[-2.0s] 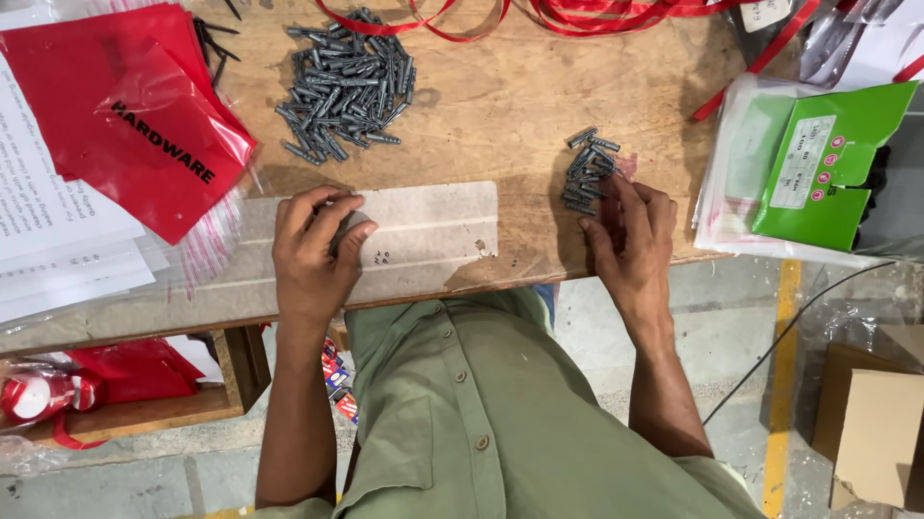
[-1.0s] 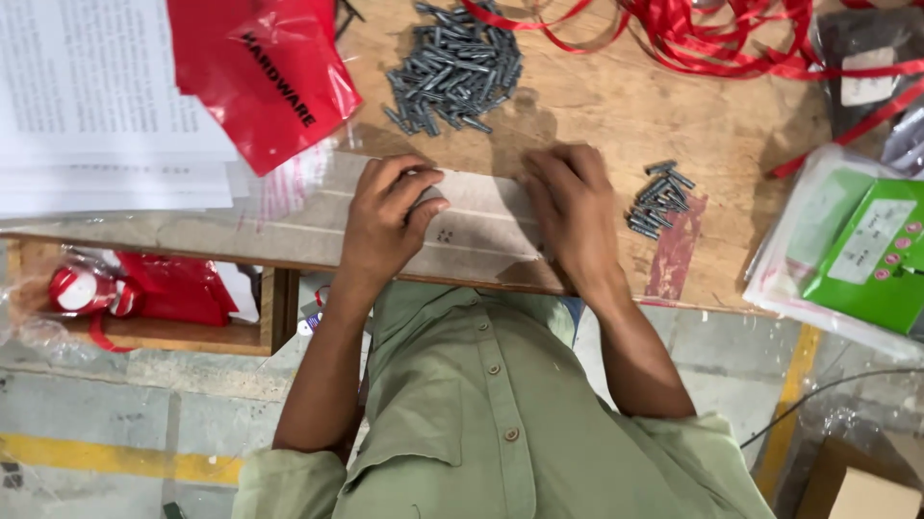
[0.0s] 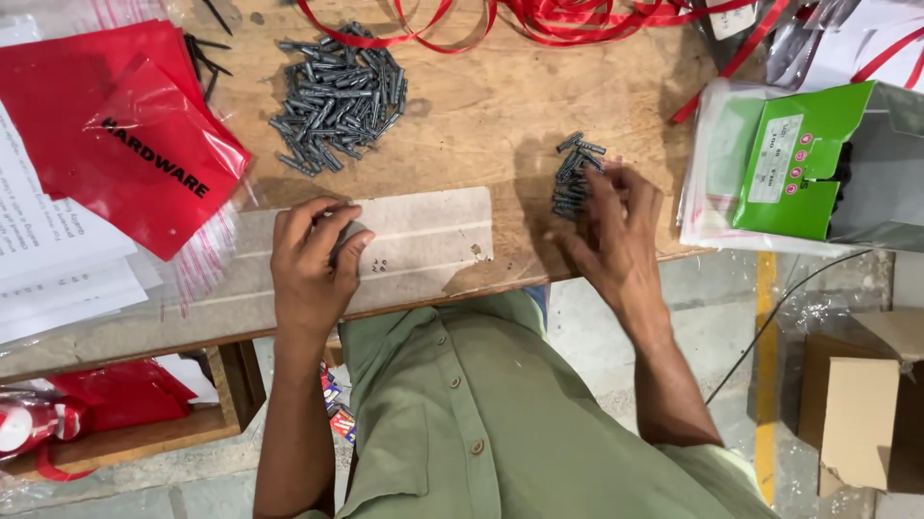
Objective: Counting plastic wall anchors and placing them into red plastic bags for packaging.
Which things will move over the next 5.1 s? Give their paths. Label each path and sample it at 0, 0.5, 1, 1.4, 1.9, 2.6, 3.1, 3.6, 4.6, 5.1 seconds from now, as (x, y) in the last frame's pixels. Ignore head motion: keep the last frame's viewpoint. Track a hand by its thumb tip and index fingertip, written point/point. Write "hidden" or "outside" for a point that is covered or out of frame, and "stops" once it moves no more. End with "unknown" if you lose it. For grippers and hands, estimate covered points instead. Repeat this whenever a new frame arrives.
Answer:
small bunch of grey wall anchors: (576, 176) (580, 140) (609, 110) (663, 125) (661, 136) (650, 149) (600, 111) (539, 120) (468, 164) (465, 174)
red plastic HARDWARE bag: (156, 161) (156, 161) (156, 161) (156, 161) (156, 161) (156, 161) (156, 161) (59, 194) (374, 230) (373, 247)
left hand: (369, 232)/(354, 209) (368, 231)/(355, 209) (370, 229)/(356, 207) (364, 227)/(353, 206) (480, 212)/(484, 186) (582, 129)/(582, 113) (577, 129)/(582, 101) (158, 136)/(173, 99) (369, 262)/(388, 232) (389, 262)/(402, 240)
right hand: (559, 226)/(585, 177) (550, 148)/(556, 128) (594, 79)/(596, 94) (696, 79)/(683, 90) (682, 94)/(669, 101) (695, 116)/(682, 114) (588, 108)/(568, 78) (548, 92)/(530, 68) (472, 119)/(451, 133) (468, 135)/(448, 136)

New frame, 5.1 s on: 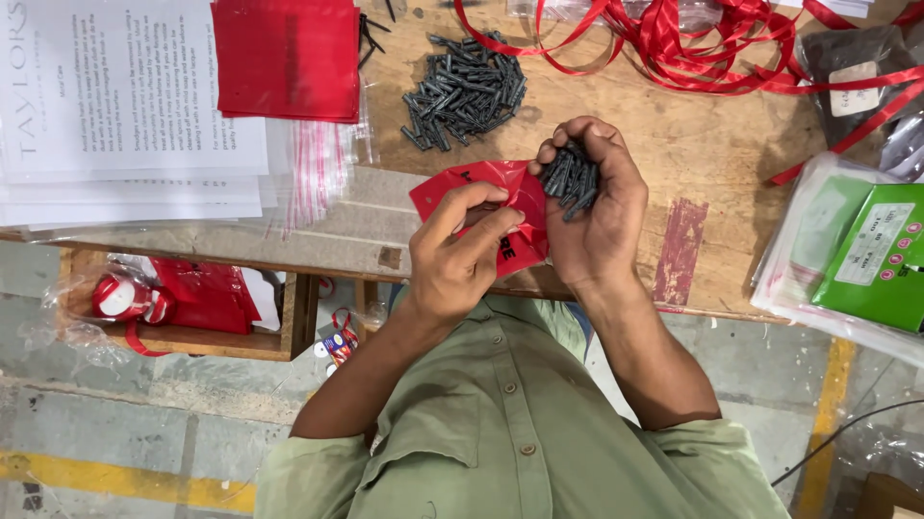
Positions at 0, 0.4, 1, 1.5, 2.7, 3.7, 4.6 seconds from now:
small bunch of grey wall anchors: (570, 177) (566, 184) (521, 205) (520, 209) hidden hidden hidden
red plastic HARDWARE bag: (484, 213) (487, 210) (493, 217) (499, 220) (519, 228) (797, 182) (795, 206)
left hand: (490, 232)/(514, 211) (495, 225)/(508, 211) (496, 221)/(498, 211) (495, 221)/(493, 212) (497, 233)/(495, 226) (551, 235)/(560, 227) (404, 245)/(402, 235)
right hand: (597, 136)/(579, 133) (583, 148)/(585, 121) (587, 156)/(582, 132) (587, 179)/(582, 149) (562, 232)/(563, 206) (785, 211)/(809, 204) (546, 220)/(553, 198)

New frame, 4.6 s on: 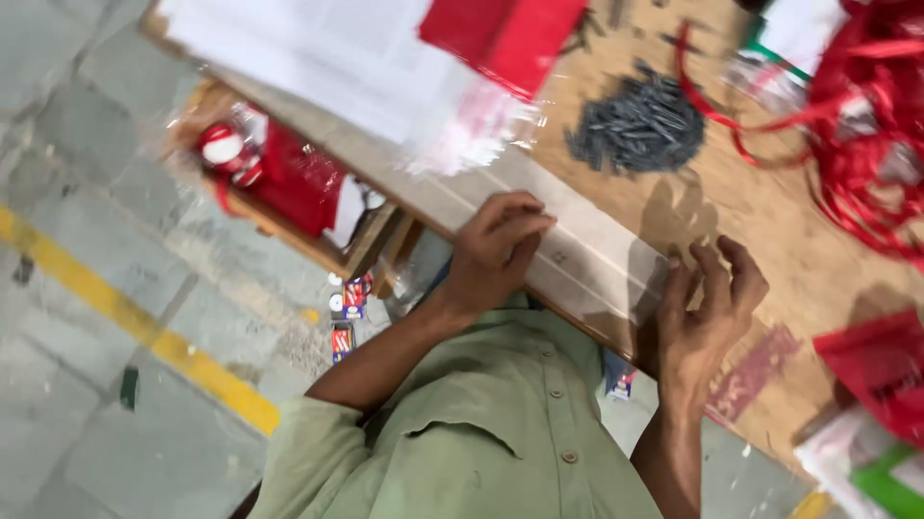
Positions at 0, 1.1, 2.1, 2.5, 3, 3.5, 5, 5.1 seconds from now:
small bunch of grey wall anchors: hidden hidden (667, 244) (669, 250) (663, 249) (660, 243) (753, 279) (753, 279)
left hand: (537, 227)/(548, 217) (602, 187)/(630, 142) (647, 270)/(666, 248) (632, 263)/(666, 243) (614, 263)/(653, 239) (613, 266)/(652, 243) (658, 273)/(686, 250) (657, 274)/(685, 252)
right hand: (679, 267)/(697, 250) (617, 184)/(626, 142) (689, 285)/(700, 262) (685, 287)/(695, 273) (671, 273)/(716, 240) (654, 249)/(680, 221) (684, 302)/(701, 291) (693, 305)/(709, 297)

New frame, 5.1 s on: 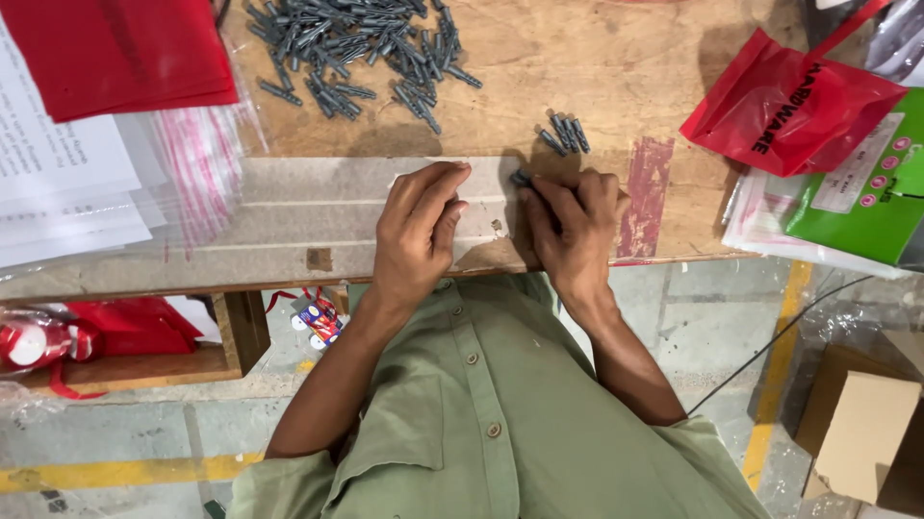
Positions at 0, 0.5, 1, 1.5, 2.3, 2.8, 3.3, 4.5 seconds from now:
small bunch of grey wall anchors: (563, 136) (555, 142) (558, 142) (551, 144) (617, 120) stops
few grey wall anchors: hidden hidden hidden hidden hidden (412, 149) (414, 148) (429, 163)
left hand: (461, 201)/(463, 168) (463, 203)/(466, 171) (464, 205)/(468, 170) (466, 205)/(470, 170) (422, 164)/(424, 124) (408, 153)/(405, 136) (415, 163)/(395, 115) (433, 184)/(409, 122)
right hand: (528, 197)/(536, 181) (542, 178)/(575, 144) (534, 174)/(597, 110) (533, 170)/(568, 124) (500, 130)/(504, 93) (496, 133)/(498, 120) (440, 134)/(434, 111) (470, 171)/(458, 134)

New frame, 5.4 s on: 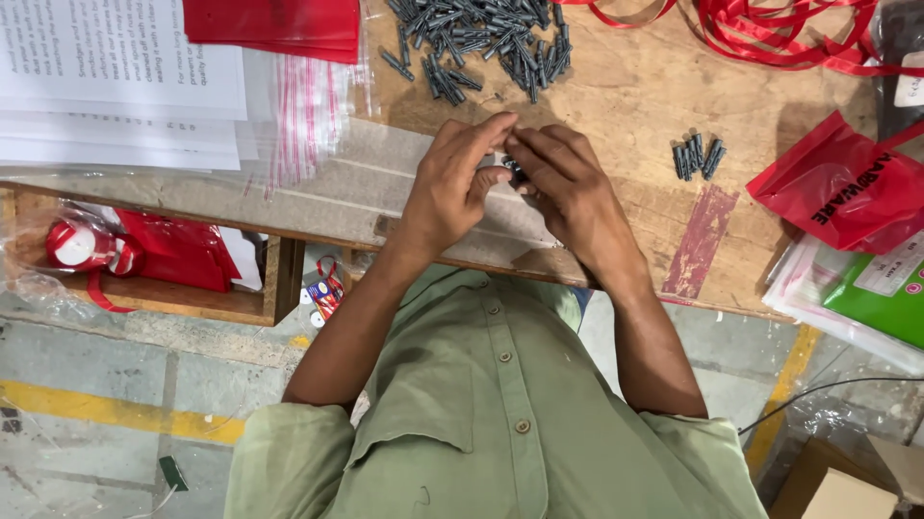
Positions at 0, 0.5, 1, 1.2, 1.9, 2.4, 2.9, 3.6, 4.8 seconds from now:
small bunch of grey wall anchors: (697, 156) (697, 156) (712, 140) (700, 153) (700, 153) (700, 153) (700, 153) (700, 153) (688, 155)
few grey wall anchors: (515, 172) (617, 181) hidden hidden hidden hidden hidden hidden hidden
few grey wall anchors: hidden hidden hidden hidden (542, 170) (549, 176) (559, 177) (555, 179) hidden
left hand: (508, 172)/(512, 112) (509, 156)/(507, 112) (504, 158)/(504, 118) (500, 159)/(504, 122) (535, 163)/(556, 130) (556, 194)/(547, 165) (546, 187)/(543, 175) (544, 189)/(543, 173) (557, 169)/(564, 112)
right hand: (522, 196)/(511, 142) (600, 198)/(603, 171) (665, 158)/(687, 136) (588, 132)/(603, 89) (551, 182)/(550, 150) (610, 144)/(595, 107) (590, 155)/(595, 140) (569, 147)/(579, 108) (645, 164)/(749, 112)

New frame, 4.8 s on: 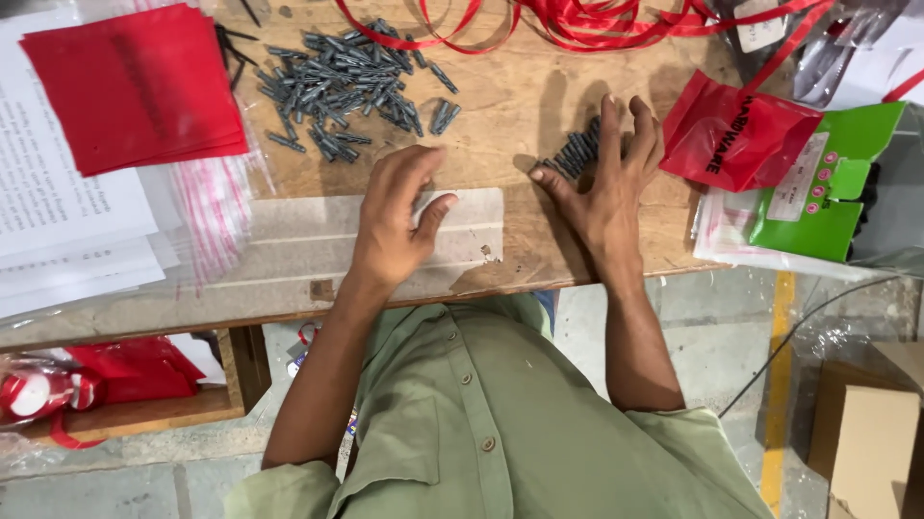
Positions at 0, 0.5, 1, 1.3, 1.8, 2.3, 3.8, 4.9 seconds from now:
small bunch of grey wall anchors: (575, 153) (549, 148) (542, 145) stops
red plastic HARDWARE bag: (136, 89) (136, 89) (136, 89) (136, 89) (119, 87) (33, 116) (390, 219) (370, 232)
left hand: (454, 197)/(438, 147) (478, 181)/(462, 105) (449, 174)/(425, 100) (253, 155)/(209, 118) (141, 97)/(139, 80) (64, 125)/(39, 150) (417, 230)/(404, 215) (419, 255)/(408, 248)
right hand: (534, 171)/(602, 105) (510, 178)/(515, 132) (500, 177)/(497, 133) (489, 181)/(495, 142) (472, 179)/(477, 139) (496, 180)/(527, 126) (453, 245)/(430, 227) (493, 215)/(500, 182)

